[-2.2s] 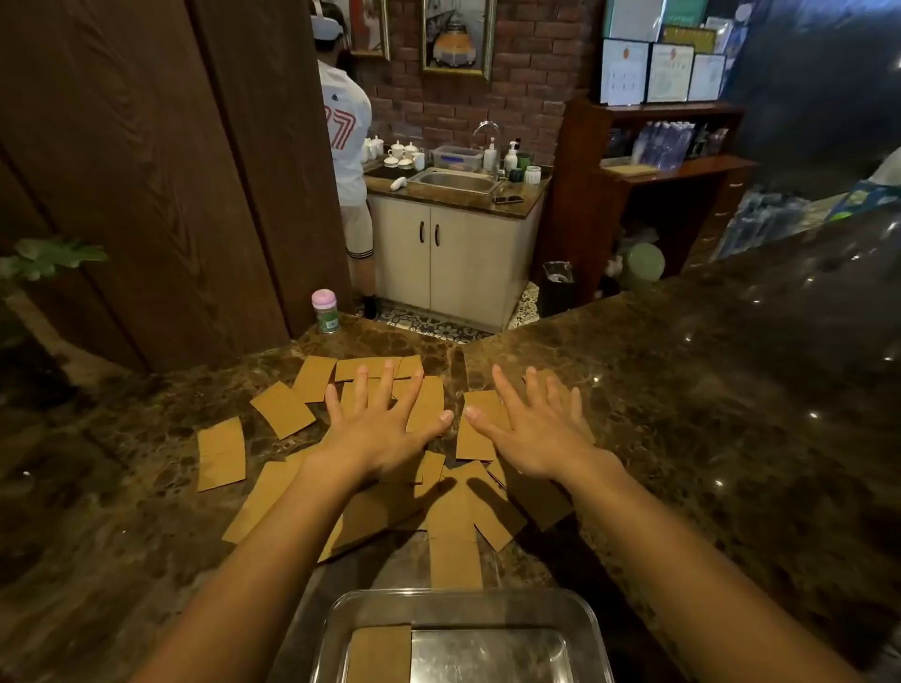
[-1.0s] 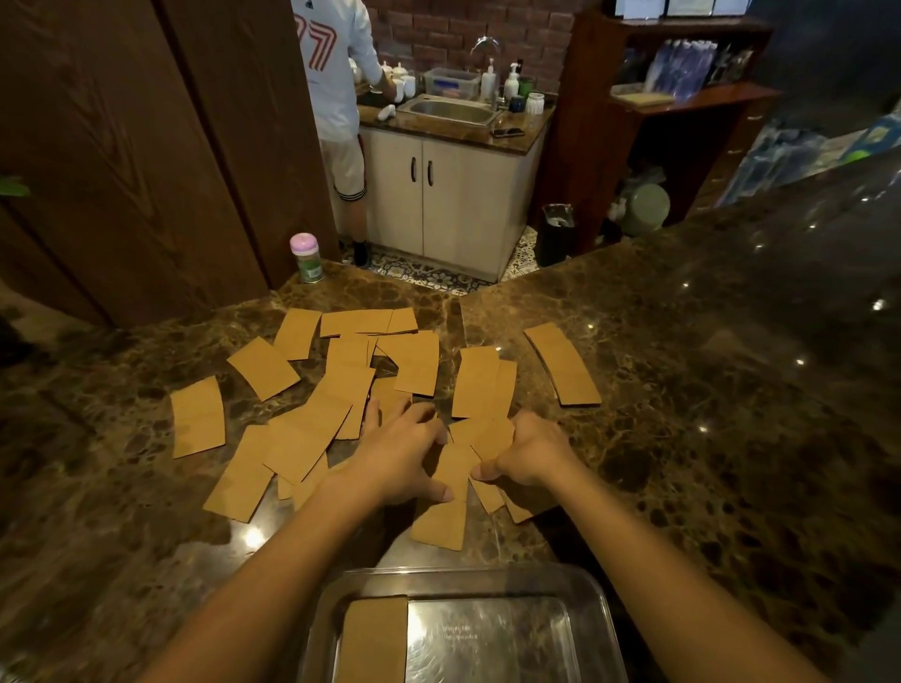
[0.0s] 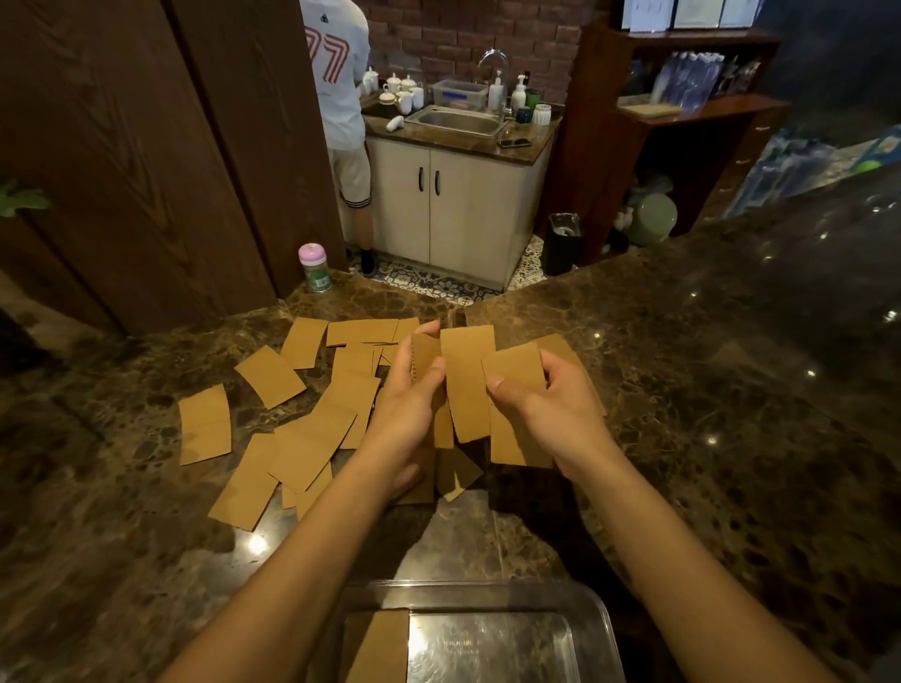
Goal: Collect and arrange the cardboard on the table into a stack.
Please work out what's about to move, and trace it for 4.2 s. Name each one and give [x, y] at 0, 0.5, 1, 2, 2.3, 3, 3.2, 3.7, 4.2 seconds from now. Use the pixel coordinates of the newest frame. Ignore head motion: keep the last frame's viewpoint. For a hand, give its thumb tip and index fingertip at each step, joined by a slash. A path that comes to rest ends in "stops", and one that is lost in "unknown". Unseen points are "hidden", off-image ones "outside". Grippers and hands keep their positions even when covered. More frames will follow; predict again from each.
stack of brown cardboard sleeves: [429, 387] [434, 384] [438, 412] [415, 404] [388, 380] [385, 378] [399, 370] [419, 365] [408, 380]
bunch of brown cardboard sleeves: [498, 397] [474, 410] [502, 389] hidden hidden hidden hidden hidden hidden
bunch of brown cardboard sleeves: [485, 397] [485, 397] [485, 397] [485, 397] [485, 393] [468, 373] [467, 355] [472, 368] [500, 375]
left hand: [441, 350]/[440, 317] [438, 346]/[447, 324] [456, 374]/[469, 367] [429, 371]/[436, 356] [404, 377]/[407, 366] [406, 366]/[406, 352] [415, 331]/[417, 321] [422, 326]/[434, 314] [436, 371]/[421, 341]
right hand: [492, 374]/[495, 356] [485, 365]/[465, 360] [494, 351]/[483, 341] [481, 357]/[493, 346] [467, 386]/[533, 380] [454, 370]/[467, 352] [455, 344]/[468, 324] [444, 356]/[465, 334] [490, 352]/[502, 333]

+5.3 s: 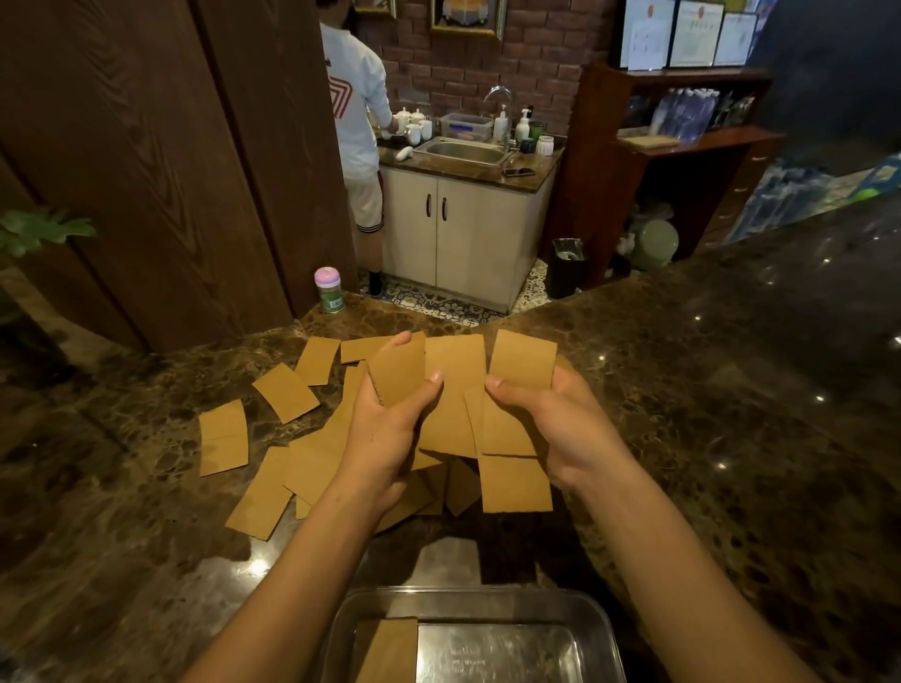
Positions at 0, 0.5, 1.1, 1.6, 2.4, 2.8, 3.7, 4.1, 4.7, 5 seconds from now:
stack of brown cardboard sleeves: [400, 383] [411, 389] [449, 456] [460, 454] [417, 395] [448, 407] [404, 404] [435, 424] [449, 428] [438, 389]
bunch of brown cardboard sleeves: [503, 411] [522, 411] [537, 427] [516, 405] [497, 402] [525, 430] [541, 406] [495, 399] [497, 363] hidden
left hand: [444, 376]/[414, 339] [436, 415]/[433, 328] [474, 435]/[500, 383] [475, 390]/[499, 383] [465, 398]/[428, 334] [487, 474]/[469, 366] [420, 363]/[420, 336] [462, 386]/[451, 347] [487, 391]/[455, 342] [444, 346]/[442, 316]
right hand: [485, 379]/[490, 356] [510, 375]/[512, 364] [492, 405]/[484, 393] [503, 374]/[507, 355] [495, 383]/[485, 375] [506, 402]/[498, 401] [525, 375]/[518, 379] [493, 380]/[501, 341] [518, 355]/[531, 319] [468, 392]/[483, 405]

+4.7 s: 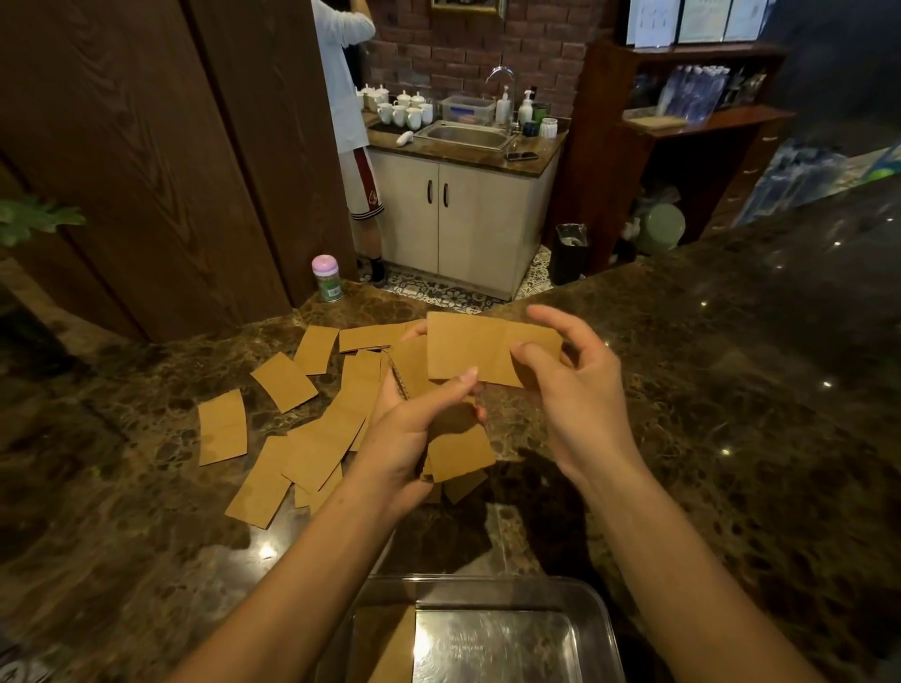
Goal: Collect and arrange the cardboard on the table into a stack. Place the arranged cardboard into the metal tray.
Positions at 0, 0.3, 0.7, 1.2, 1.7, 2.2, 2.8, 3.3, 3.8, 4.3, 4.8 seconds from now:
stack of brown cardboard sleeves: [442, 417] [431, 378] [451, 400] [445, 410] [434, 421] [412, 483] [415, 630] outside outside outside [382, 623]
left hand: [481, 379]/[449, 329] [438, 334]/[436, 303] [427, 313]/[483, 328] [438, 336]/[472, 325] [426, 344]/[462, 344] [387, 401]/[433, 396] [336, 563]/[355, 498] [332, 632]/[342, 569] [331, 633]/[340, 569] [333, 635]/[340, 566] [335, 516]/[340, 494]
right hand: [513, 343]/[527, 305] [461, 380]/[477, 394] [432, 489]/[445, 403] [429, 503]/[445, 389] [404, 517]/[425, 396] [389, 597]/[396, 465] outside/[393, 627] outside/[355, 667] outside/[369, 674] outside/[348, 663] [344, 612]/[356, 572]

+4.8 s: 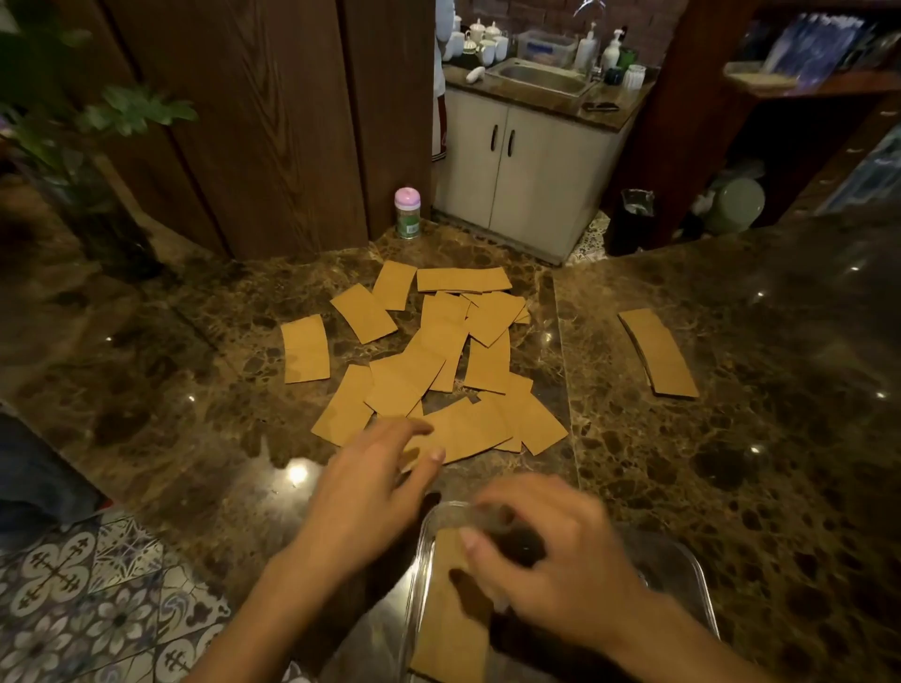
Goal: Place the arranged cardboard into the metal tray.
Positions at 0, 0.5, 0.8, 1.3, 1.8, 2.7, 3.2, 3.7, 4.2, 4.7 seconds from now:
stack of brown cardboard sleeves: [443, 324] [443, 324] [449, 319] [461, 330] [476, 314] [529, 296] [544, 307] [540, 297] [513, 291] [532, 307]
bunch of brown cardboard sleeves: [463, 280] [463, 280] [460, 277] [479, 298] [568, 305] [634, 301] [657, 288] [674, 293] [672, 285] [673, 324]
left hand: [442, 448]/[439, 429] [465, 330]/[419, 304] [466, 334]/[423, 308] [458, 333]/[445, 318] [480, 292]/[472, 279] [548, 251]/[519, 245] [589, 304]/[570, 269] [600, 300]/[576, 270] [566, 294]/[537, 269] [587, 290]/[563, 258]
right hand: [461, 540]/[465, 505] [510, 325]/[532, 321] [479, 273]/[509, 262] [477, 301]/[491, 302] [571, 299]/[565, 295] [652, 288]/[626, 267] [653, 296]/[653, 277] [669, 301]/[668, 277] [662, 291]/[670, 269] [667, 331]/[663, 300]

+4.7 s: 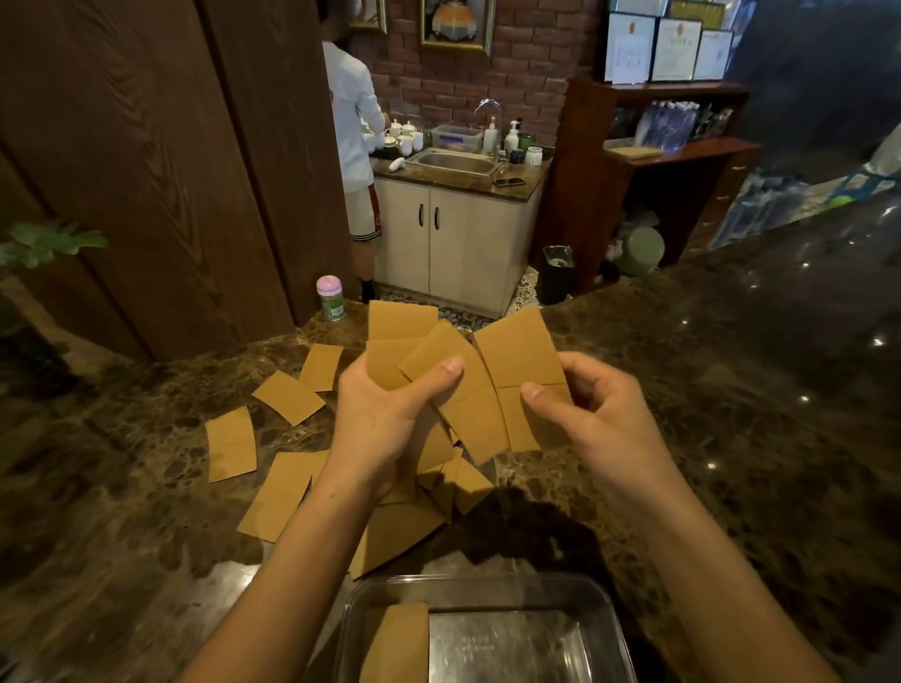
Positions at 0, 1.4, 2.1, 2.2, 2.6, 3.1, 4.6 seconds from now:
stack of brown cardboard sleeves: [415, 380] [463, 400] [445, 398] [451, 397] [425, 400] [439, 412] [371, 483]
bunch of brown cardboard sleeves: [525, 380] [506, 407] [513, 406] [506, 408] [535, 392] [518, 378] hidden
left hand: [454, 361]/[431, 336] [469, 406]/[471, 379] [463, 399]/[456, 372] [466, 400]/[459, 376] [431, 395]/[473, 401] [433, 385]/[475, 389] [375, 424]/[382, 426]
right hand: [526, 386]/[519, 360] [503, 411]/[504, 381] [515, 407]/[506, 379] [507, 411]/[498, 383] [538, 395]/[529, 365] [531, 383]/[508, 353] [450, 410]/[485, 402]

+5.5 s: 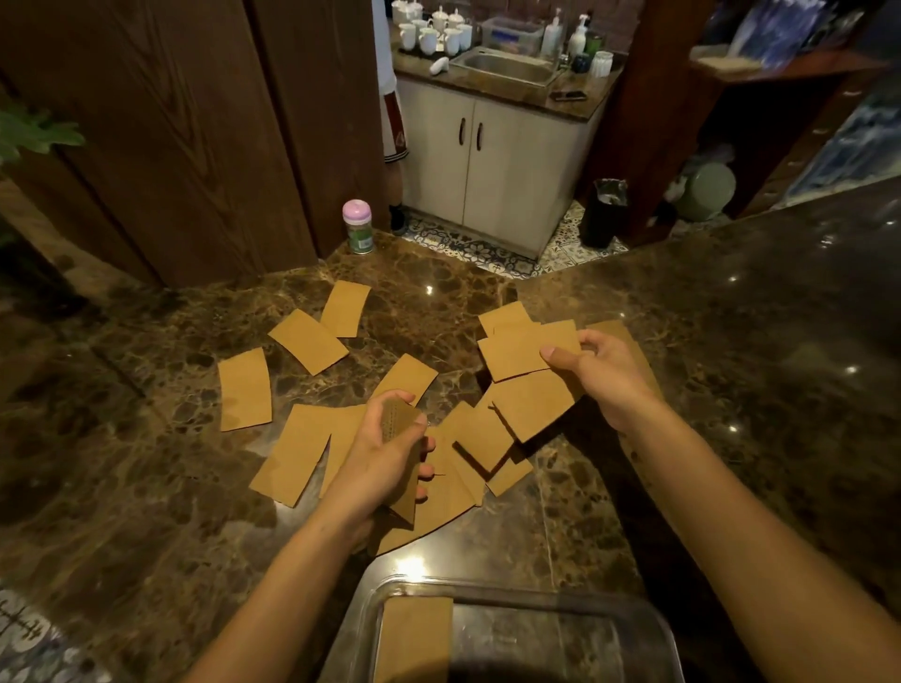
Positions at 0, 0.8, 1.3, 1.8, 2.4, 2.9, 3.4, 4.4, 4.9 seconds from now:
stack of brown cardboard sleeves: [403, 453] [437, 415] [435, 410] [416, 414] [472, 441] [448, 425] [459, 463] [420, 427] [461, 455]
bunch of brown cardboard sleeves: [528, 373] [506, 411] [545, 402] [530, 394] [503, 373] [516, 361] [516, 442] hidden hidden
brown cardboard sleeve: hidden hidden hidden hidden hidden [535, 503] [535, 503] [508, 463] [546, 439]
left hand: [427, 412]/[420, 394] [488, 422]/[468, 373] [468, 417]/[443, 367] [442, 422]/[433, 363] [514, 438]/[494, 385] [462, 402]/[476, 357] [487, 359]/[539, 397] [408, 362]/[446, 369] [490, 405]/[494, 395]
right hand: [540, 347]/[549, 342] [534, 385]/[533, 370] [574, 376]/[570, 357] [554, 369]/[551, 351] [532, 355]/[528, 338] [546, 377]/[554, 368] [526, 398]/[544, 410] [491, 514]/[499, 424] [523, 498]/[553, 396]

